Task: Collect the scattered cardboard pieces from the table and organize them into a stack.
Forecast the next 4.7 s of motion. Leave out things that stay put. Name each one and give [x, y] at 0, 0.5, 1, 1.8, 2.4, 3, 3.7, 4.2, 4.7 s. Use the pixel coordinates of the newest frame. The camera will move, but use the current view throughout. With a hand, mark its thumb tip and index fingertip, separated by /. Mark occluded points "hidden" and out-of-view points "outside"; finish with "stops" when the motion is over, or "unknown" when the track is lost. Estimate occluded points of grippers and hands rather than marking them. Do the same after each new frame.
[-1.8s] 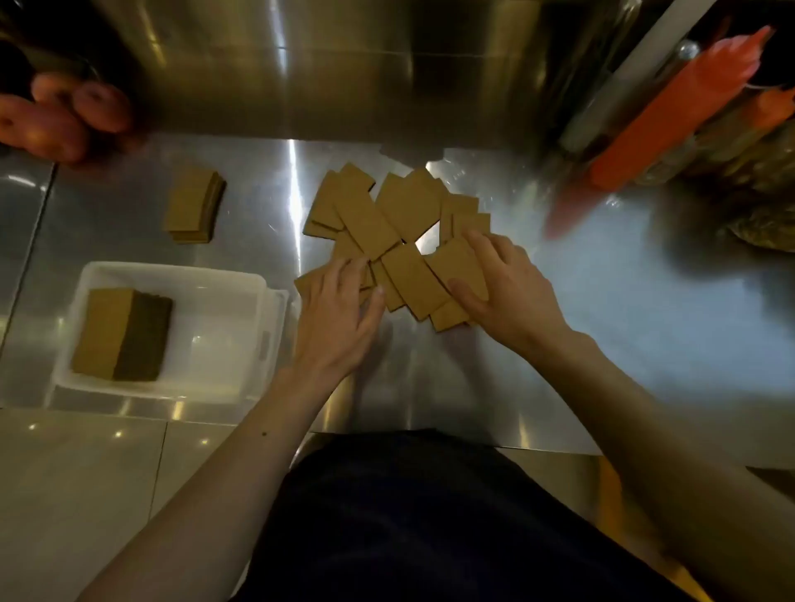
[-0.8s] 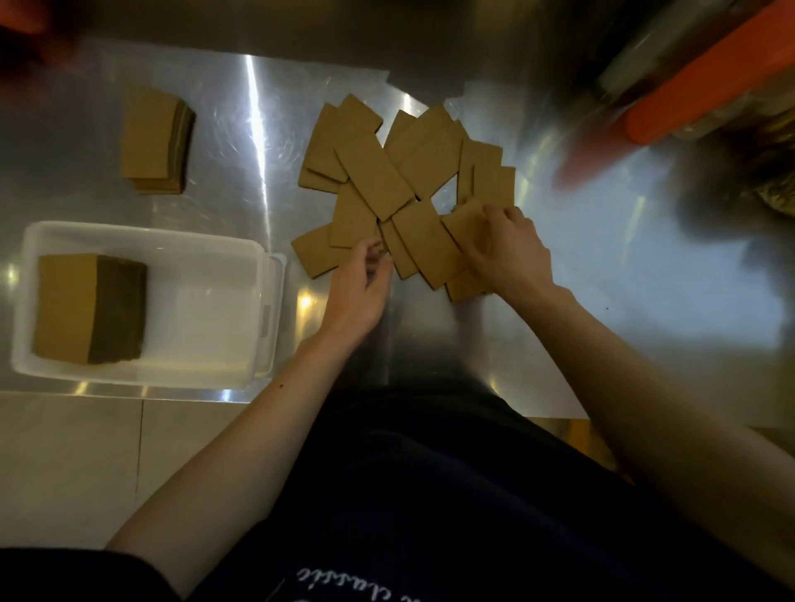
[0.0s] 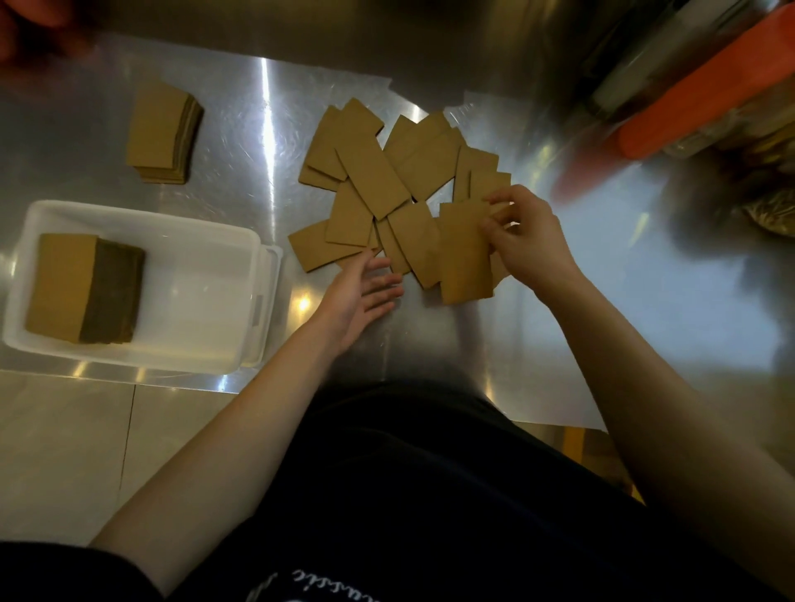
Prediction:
brown cardboard piece: [466, 252] [380, 287] [356, 302] [333, 296] [319, 291] [323, 292] [333, 299] [314, 316] [322, 334]
brown cardboard piece: [419, 242] [419, 242] [419, 244] [416, 253] [385, 181] [384, 191] [440, 253] [379, 212] [352, 223]
brown cardboard piece: [349, 215] [349, 215] [349, 215] [349, 215] [349, 215] [349, 215] [349, 215] [349, 215] [355, 251]
left hand: [370, 253]/[392, 264] [350, 249]/[409, 273] [328, 257]/[389, 291] [299, 251]/[365, 277] [280, 250]/[345, 266] [282, 252]/[349, 268] [300, 256]/[364, 278] [275, 274]/[341, 290] [285, 292]/[351, 312]
right hand: [485, 217]/[484, 202] [401, 263]/[404, 246] [416, 230]/[426, 193] [410, 257]/[412, 208] [378, 173]/[362, 127] [374, 185]/[376, 144] [437, 244]/[442, 225] [384, 201]/[399, 164] [354, 221]/[372, 177]

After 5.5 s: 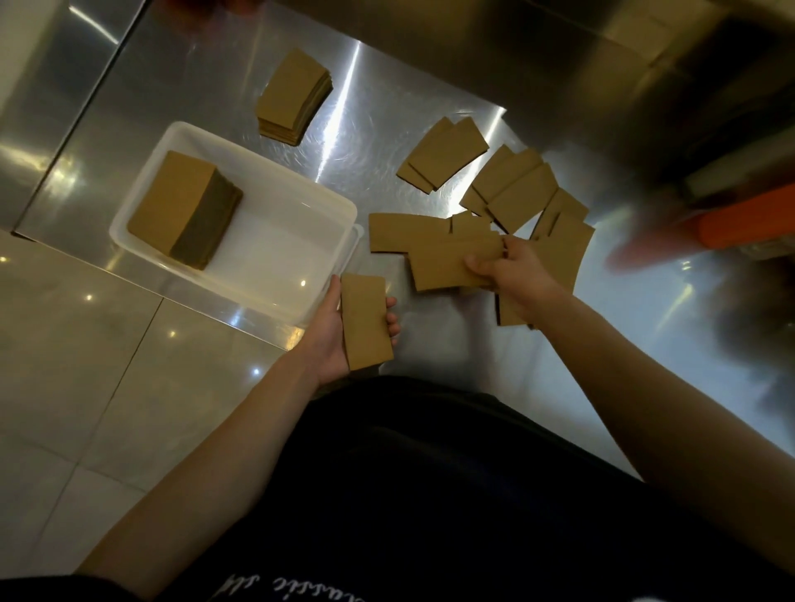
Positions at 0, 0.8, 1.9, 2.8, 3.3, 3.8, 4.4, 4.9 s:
brown cardboard piece: [455, 261] [407, 249] [487, 276] [421, 306] [406, 296] [383, 302] [373, 306] [375, 302]
brown cardboard piece: [397, 232] [397, 232] [397, 232] [397, 232] [397, 232] [397, 232] [397, 232] [425, 239]
brown cardboard piece: [472, 226] [472, 226] [472, 226] [472, 226] [472, 226] [459, 258] [444, 261] [426, 249]
left hand: [342, 274]/[399, 304] [336, 282]/[393, 313] [357, 276]/[410, 308] [416, 260]/[463, 298] [404, 242]/[444, 290] [385, 247]/[413, 273] [369, 238]/[395, 267] [366, 235]/[394, 263]
right hand: [461, 255]/[478, 238] [411, 240]/[437, 229] [503, 262]/[500, 240] [421, 292]/[432, 248] [476, 264]/[491, 237] [466, 263]/[481, 222] [453, 250]/[482, 221] [433, 244]/[484, 218]

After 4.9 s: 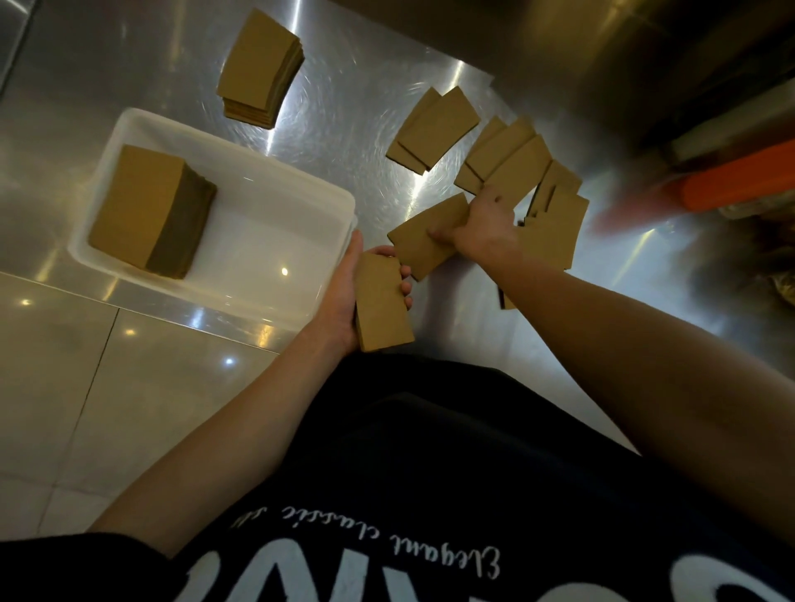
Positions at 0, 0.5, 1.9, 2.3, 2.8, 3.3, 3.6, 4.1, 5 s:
brown cardboard piece: [383, 300] [383, 305] [399, 313] [405, 317] [412, 314] hidden hidden hidden hidden
brown cardboard piece: [435, 241] [484, 241] [564, 299] [580, 305] [599, 339] [524, 359] [502, 377] [471, 375] [528, 371]
brown cardboard piece: hidden hidden hidden hidden [644, 330] [644, 330] [644, 330] [568, 293] [633, 326]
left hand: [367, 229]/[399, 257] [369, 233]/[400, 262] [393, 242]/[423, 269] [401, 244]/[432, 275] [408, 250]/[439, 269] [432, 245]/[477, 283] [448, 265]/[481, 295] [410, 257]/[438, 287] [440, 271]/[461, 294]
right hand: [430, 230]/[480, 197] [489, 225]/[513, 212] [517, 276]/[527, 231] [526, 278]/[544, 239] [551, 288]/[558, 260] [461, 288]/[469, 244] [439, 299]/[449, 248] [521, 274]/[536, 225] [578, 297]/[594, 266]

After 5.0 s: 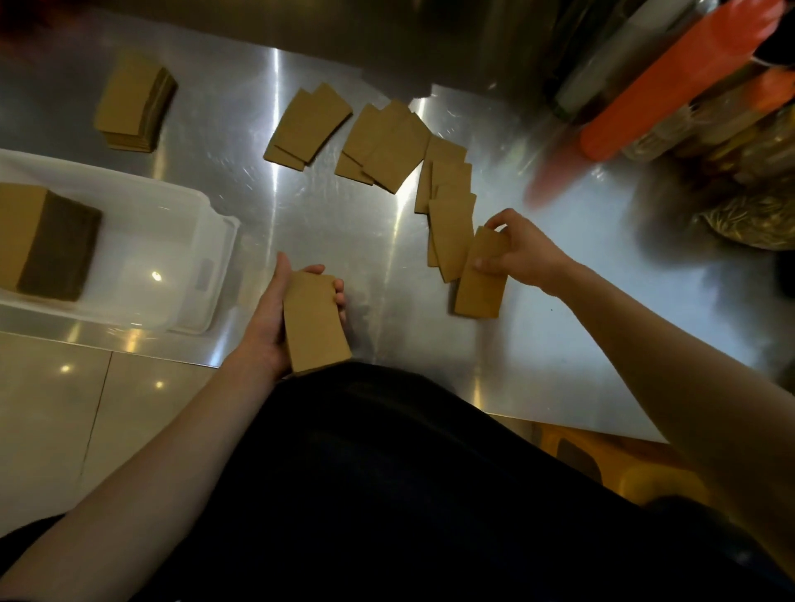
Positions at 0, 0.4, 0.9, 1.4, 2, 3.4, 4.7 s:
brown cardboard piece: [316, 321] [334, 328] [330, 311] [331, 286] [337, 263] hidden hidden
brown cardboard piece: [483, 273] [468, 244] [463, 241] [457, 220] [364, 197] [247, 185] [241, 160]
brown cardboard piece: [451, 181] [451, 181] [451, 181] [451, 181] [451, 181] [451, 204] [397, 179]
left hand: [291, 251]/[328, 273] [310, 259]/[345, 278] [311, 241]/[345, 263] [315, 217]/[349, 243] [321, 193]/[364, 216] [286, 188]/[332, 208] [279, 179]/[323, 200]
right hand: [471, 263]/[485, 229] [441, 249]/[448, 200] [451, 244]/[470, 206] [449, 232]/[474, 195] [401, 207]/[408, 182] [445, 205]/[449, 166] [389, 160]/[425, 129]

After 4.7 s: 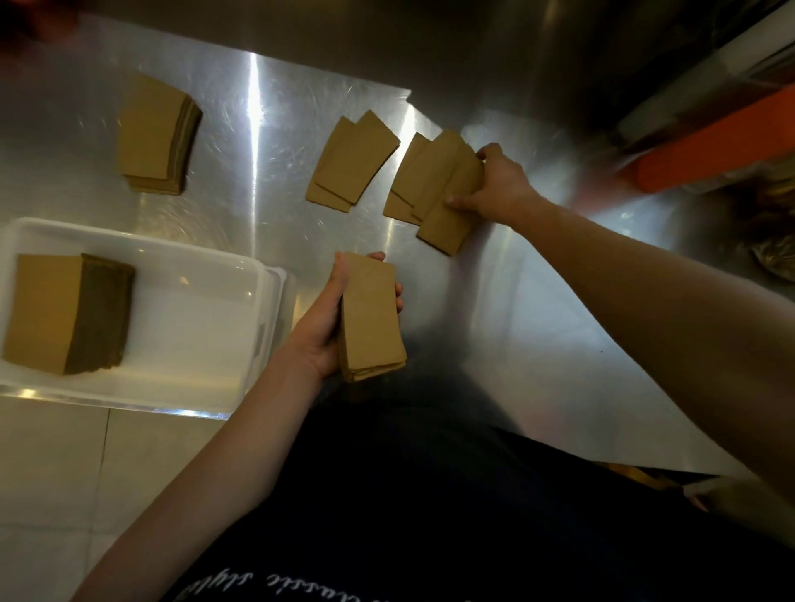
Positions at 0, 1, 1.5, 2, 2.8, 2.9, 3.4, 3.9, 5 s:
brown cardboard piece: [371, 313] [345, 308] [351, 310] [362, 326] hidden hidden hidden hidden hidden
brown cardboard piece: [447, 184] [438, 188] [453, 219] [446, 317] [411, 401] [415, 410] [393, 423] [329, 410] [289, 397]
left hand: [353, 258]/[388, 263] [316, 252]/[359, 258] [323, 255]/[366, 262] [341, 268]/[385, 277] [391, 355]/[433, 344] [400, 375]/[436, 357] [361, 352]/[422, 362] [328, 320]/[386, 337] [284, 384]/[322, 303]
right hand: [443, 201]/[479, 162] [432, 179]/[473, 148] [457, 207]/[479, 187] [455, 296]/[461, 262] [399, 367]/[399, 302] [400, 382]/[400, 308] [388, 414]/[410, 380] [315, 497]/[341, 385] [384, 285]/[403, 237]

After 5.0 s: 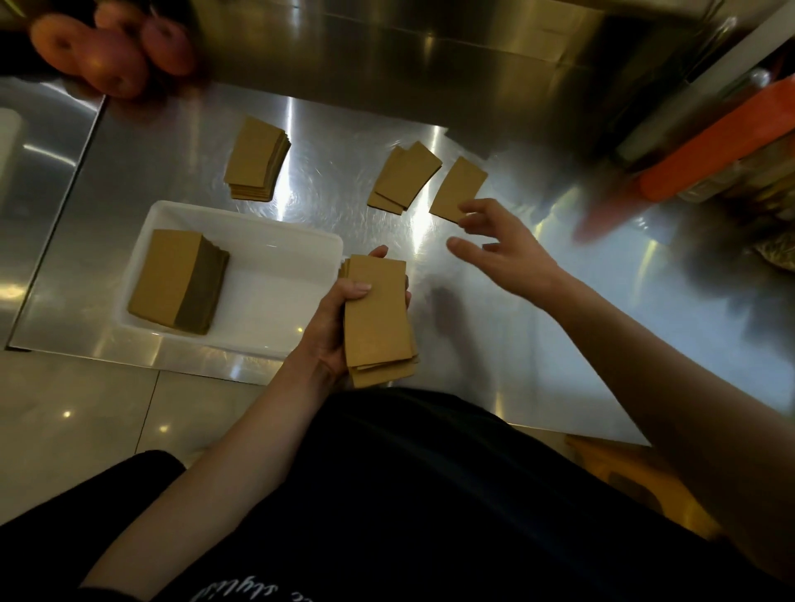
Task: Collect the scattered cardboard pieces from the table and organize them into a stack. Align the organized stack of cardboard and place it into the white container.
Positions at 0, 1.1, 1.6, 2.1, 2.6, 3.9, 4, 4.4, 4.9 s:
brown cardboard piece: [376, 310] [375, 278] [369, 279] [353, 279] [327, 278] hidden hidden hidden hidden
brown cardboard piece: [458, 190] [455, 197] [415, 181] [393, 180] [388, 186] [281, 290] [280, 285] [301, 274] [302, 259]
overlapping brown cardboard pieces: [405, 176] [405, 176] [396, 181] [391, 183] [386, 190] hidden hidden hidden hidden
left hand: [378, 290]/[396, 252] [379, 249]/[388, 230] [370, 250]/[377, 229] [352, 248]/[363, 223] [320, 249]/[331, 219] [250, 260]/[259, 226] [247, 255]/[256, 222] [266, 241]/[269, 235] [259, 221]/[245, 230]
right hand: [446, 237]/[458, 208] [448, 194]/[481, 164] [403, 180]/[440, 137] [390, 174]/[416, 140] [398, 177]/[411, 155] [265, 263]/[302, 216] [265, 256]/[292, 239] [296, 248]/[296, 234] [305, 234]/[292, 212]

